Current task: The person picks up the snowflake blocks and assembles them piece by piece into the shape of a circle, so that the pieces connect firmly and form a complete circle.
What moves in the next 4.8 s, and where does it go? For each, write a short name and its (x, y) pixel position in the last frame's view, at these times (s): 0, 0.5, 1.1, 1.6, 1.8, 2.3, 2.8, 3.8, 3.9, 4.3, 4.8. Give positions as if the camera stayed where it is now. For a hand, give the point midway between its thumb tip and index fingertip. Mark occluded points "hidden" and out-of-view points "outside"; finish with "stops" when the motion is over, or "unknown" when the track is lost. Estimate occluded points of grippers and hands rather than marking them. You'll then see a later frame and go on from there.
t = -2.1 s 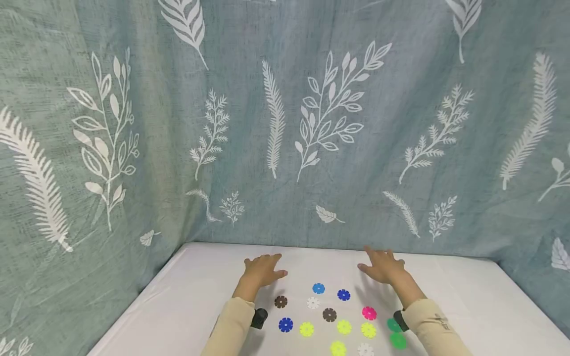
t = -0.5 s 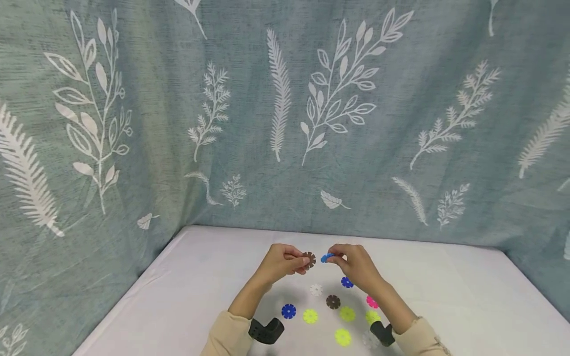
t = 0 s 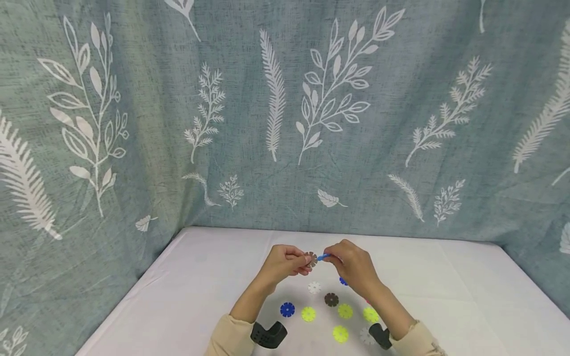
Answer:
brown snowflake block: (310, 259) (311, 262) (309, 264) (301, 270) (291, 273) (287, 273) (289, 274) (287, 272) (287, 272) (289, 272) (293, 275)
light blue snowflake block: (323, 257) (318, 260) (317, 260) (310, 263) (298, 261) (292, 262) (295, 262) (304, 266) stops
white snowflake block: (313, 288) (313, 288) (313, 288) (313, 288) (313, 288) (311, 287) (310, 261) (313, 266) (313, 266) (312, 270) (309, 263)
left hand: (298, 257) (298, 259) (297, 261) (297, 263) (287, 262) (281, 263) (283, 263) (292, 266) (292, 266) (294, 267) (290, 264)
right hand: (312, 256) (310, 257) (306, 259) (303, 258) (305, 265) (302, 284) (300, 255) (300, 257) (300, 258) (300, 259) (295, 254)

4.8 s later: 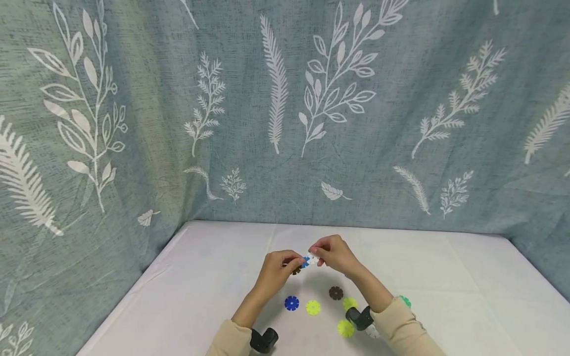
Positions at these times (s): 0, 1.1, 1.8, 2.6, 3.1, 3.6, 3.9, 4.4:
brown snowflake block: (297, 270) (292, 267) hidden hidden (272, 289) (270, 289) (278, 290) (284, 293)
light blue snowflake block: (305, 262) (298, 266) (291, 265) hidden hidden (273, 282) (281, 280) hidden
white snowflake block: (313, 258) (307, 262) (296, 259) (302, 261) (278, 262) hidden hidden hidden
neon yellow snowflake block: (313, 308) (313, 308) (310, 294) (310, 258) (289, 260) (284, 257) (292, 257) (304, 264)
dark blue snowflake block: (291, 303) (291, 303) (291, 303) (291, 303) (291, 303) (300, 274) (305, 257) (311, 263)
left hand: (293, 259) (297, 258) (288, 256) (295, 259) (280, 259) (274, 258) (282, 259) (293, 265)
right hand: (299, 248) (296, 250) (299, 286) (301, 256) (287, 266) unknown

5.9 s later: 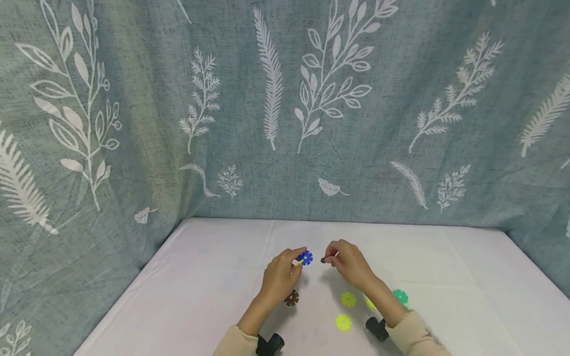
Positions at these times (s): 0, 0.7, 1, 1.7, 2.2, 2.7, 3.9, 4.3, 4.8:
brown snowflake block: (291, 298) (306, 307) (311, 310) (312, 320) (313, 321) (315, 323) (322, 325) (325, 327) (327, 329)
light blue snowflake block: hidden (303, 294) (306, 298) (304, 309) (307, 310) (307, 312) (311, 317) (315, 320) (317, 321)
white snowflake block: hidden (304, 286) (306, 288) (300, 300) (303, 300) (302, 302) (302, 311) (306, 312) (308, 313)
neon yellow snowflake block: (297, 262) (304, 269) (304, 272) (300, 291) (303, 289) (303, 290) (300, 302) (304, 299) (306, 300)
dark blue snowflake block: (305, 257) (307, 262) (307, 264) (300, 273) (303, 274) (305, 277) hidden (305, 287) (307, 289)
brown snowflake block: (325, 259) (318, 258) (316, 259) (307, 267) (311, 265) (311, 268) (304, 273) (305, 277) hidden
dark blue snowflake block: hidden hidden hidden (345, 267) (322, 262) (323, 265) (311, 265) stops
pink snowflake block: (373, 285) (373, 285) (373, 285) (373, 285) hidden hidden (363, 276) (327, 260) (325, 260)
left hand: (293, 254) (301, 259) (300, 263) (297, 267) (300, 266) (302, 267) (298, 262) (303, 263) (303, 264)
right hand: (314, 260) (304, 255) (302, 258) (332, 266) (310, 255) (306, 256) (346, 275) (315, 261) (310, 260)

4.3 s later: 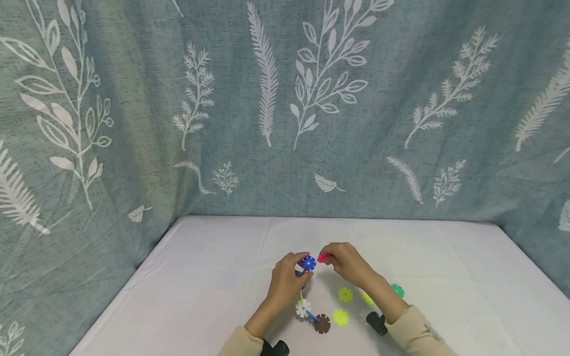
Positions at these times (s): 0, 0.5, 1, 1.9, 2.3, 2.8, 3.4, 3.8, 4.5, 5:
brown snowflake block: (322, 323) (324, 325) (329, 315) (336, 314) (338, 316) (332, 316) (336, 316) (338, 317) (342, 326) (348, 320)
light blue snowflake block: (312, 316) (314, 317) (318, 311) (325, 316) (327, 317) (320, 316) (326, 320) (327, 321) (330, 329) (338, 325)
white snowflake block: (303, 309) (305, 309) (308, 308) (314, 316) (315, 317) (309, 316) (316, 323) (316, 323) (319, 331) (328, 330)
neon yellow snowflake block: (301, 296) (302, 296) (303, 297) (305, 306) (307, 307) (301, 307) (306, 316) (307, 316) (308, 322) (317, 326)
dark blue snowflake block: (302, 284) (304, 285) (301, 288) (299, 294) (302, 294) (295, 295) (295, 306) (297, 305) (300, 312) (305, 322)
brown snowflake block: (301, 274) hidden hidden (298, 282) (298, 285) (296, 289) (295, 294) (297, 294) (300, 301) (300, 311)
dark blue snowflake block: (308, 263) (309, 263) (301, 263) (299, 267) (304, 272) (296, 268) (298, 278) (298, 278) (301, 290) (296, 299)
pink snowflake block: (323, 257) (321, 257) (308, 255) (311, 263) (313, 265) (303, 263) (303, 271) (302, 269) (305, 275) (305, 281)
neon yellow snowflake block: (345, 295) (345, 295) (343, 293) (322, 262) (322, 262) (309, 257) (308, 266) (309, 264) (310, 270) (299, 274)
neon yellow snowflake block: (341, 317) (341, 317) (341, 317) (341, 317) (341, 317) (341, 317) (327, 268) (321, 264) (319, 269) (311, 271)
right hand: (312, 257) (307, 257) (329, 286) (308, 254) (305, 253) (327, 294) (315, 265) (309, 262) (311, 265) (353, 313)

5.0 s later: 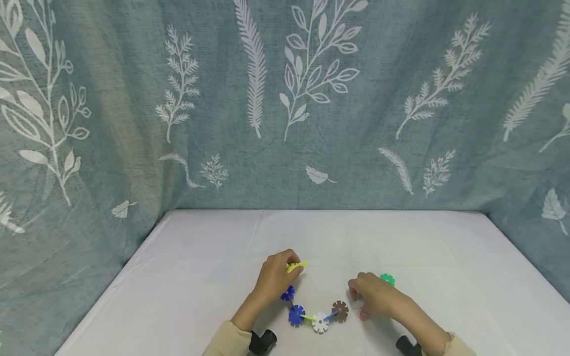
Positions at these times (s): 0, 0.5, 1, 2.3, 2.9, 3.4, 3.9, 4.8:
light blue snowflake block: (330, 317) (333, 320) (330, 323) (331, 323) (331, 324) (335, 326) (338, 322) (345, 321)
white snowflake block: (320, 322) (322, 326) (319, 327) (321, 331) (323, 332) (327, 334) (329, 331) (337, 331)
neon yellow snowflake block: (308, 318) (311, 322) (308, 322) (308, 328) (310, 330) (314, 332) (317, 329) (325, 332)
dark blue snowflake block: (297, 315) (299, 317) (296, 316) (296, 326) (298, 327) (301, 330) (303, 329) (312, 334)
brown snowflake block: (291, 305) (294, 305) (292, 304) (289, 316) (291, 316) (294, 319) (295, 320) (302, 327)
dark blue snowflake block: (288, 293) (291, 293) (288, 293) (285, 305) (285, 304) (287, 307) (288, 309) (292, 318)
pink snowflake block: (294, 276) (293, 283) (292, 283) hidden hidden hidden (288, 299) (291, 306)
neon yellow snowflake block: (290, 268) (293, 268) (297, 276) hidden hidden hidden hidden (289, 293)
white snowflake block: hidden (320, 265) (321, 267) (306, 266) (306, 263) (304, 265) (300, 265) hidden
teal green snowflake block: (387, 280) (387, 280) (387, 280) hidden (315, 264) (313, 264) stops
neon yellow snowflake block: (360, 289) (360, 289) (360, 289) (360, 289) hidden hidden (362, 286) (321, 265)
right hand: (344, 305) (307, 258) (305, 259) unknown

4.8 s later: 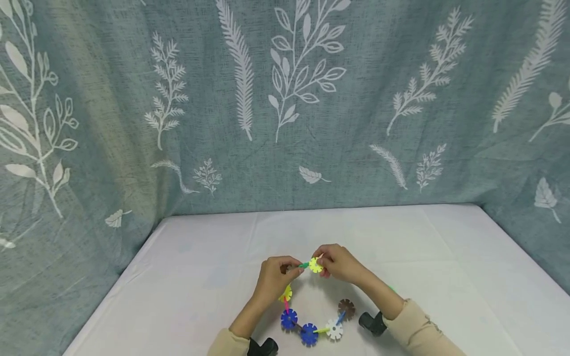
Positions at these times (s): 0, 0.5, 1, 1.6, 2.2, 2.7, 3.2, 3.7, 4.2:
brown snowflake block: (346, 310) (346, 308) (344, 299) (345, 297) (345, 296) (346, 296) (351, 290) (338, 276) (328, 274)
light blue snowflake block: (341, 319) (342, 319) (344, 310) (346, 308) (349, 307) (350, 307) (356, 300) (345, 281) (336, 276)
white snowflake block: (334, 330) (337, 330) (344, 323) (347, 321) (349, 321) (350, 320) (359, 312) hidden hidden
neon yellow snowflake block: (322, 331) (324, 333) (335, 331) (338, 330) (341, 330) (343, 330) (354, 322) (354, 306) (351, 301)
dark blue snowflake block: (309, 334) (312, 336) (324, 338) (328, 339) (332, 340) (334, 340) (347, 335) (354, 322) (352, 314)
brown snowflake block: (298, 327) (301, 330) (312, 334) (316, 337) (320, 338) (321, 339) (335, 337) (344, 328) (345, 323)
dark blue snowflake block: (289, 319) (291, 321) (301, 329) (303, 335) (307, 336) (308, 337) (322, 339) (334, 333) (335, 332)
pink snowflake block: (287, 307) (289, 308) (294, 316) (296, 322) (299, 323) (300, 324) (311, 330) (321, 329) (323, 329)
neon yellow snowflake block: (285, 294) (288, 295) (289, 304) (289, 310) (291, 311) (292, 313) (301, 321) (309, 325) (310, 327)
neon yellow snowflake block: hidden hidden hidden hidden (292, 299) (293, 300) (299, 307) (303, 312) (304, 315)
white snowflake block: hidden hidden (293, 270) (295, 270) (297, 269) (299, 280) (301, 290) (303, 301) (302, 304)
teal green snowflake block: (305, 265) (307, 267) (301, 270) (298, 275) (302, 274) (302, 274) (299, 279) hidden hidden
neon yellow snowflake block: (315, 265) (315, 264) (308, 266) (305, 268) (308, 268) (309, 268) (304, 272) stops
bright green snowflake block: (388, 293) (388, 293) (388, 292) (324, 269) (321, 267) (320, 266) (314, 268) (312, 272) (318, 274)
left hand: (292, 266) (295, 267) (293, 265) (297, 265) (299, 266) (300, 266) (295, 270) (301, 272) (303, 273)
right hand: (304, 257) (303, 257) (369, 283) (315, 269) (311, 267) (311, 264) (319, 260) (325, 280) (315, 274)

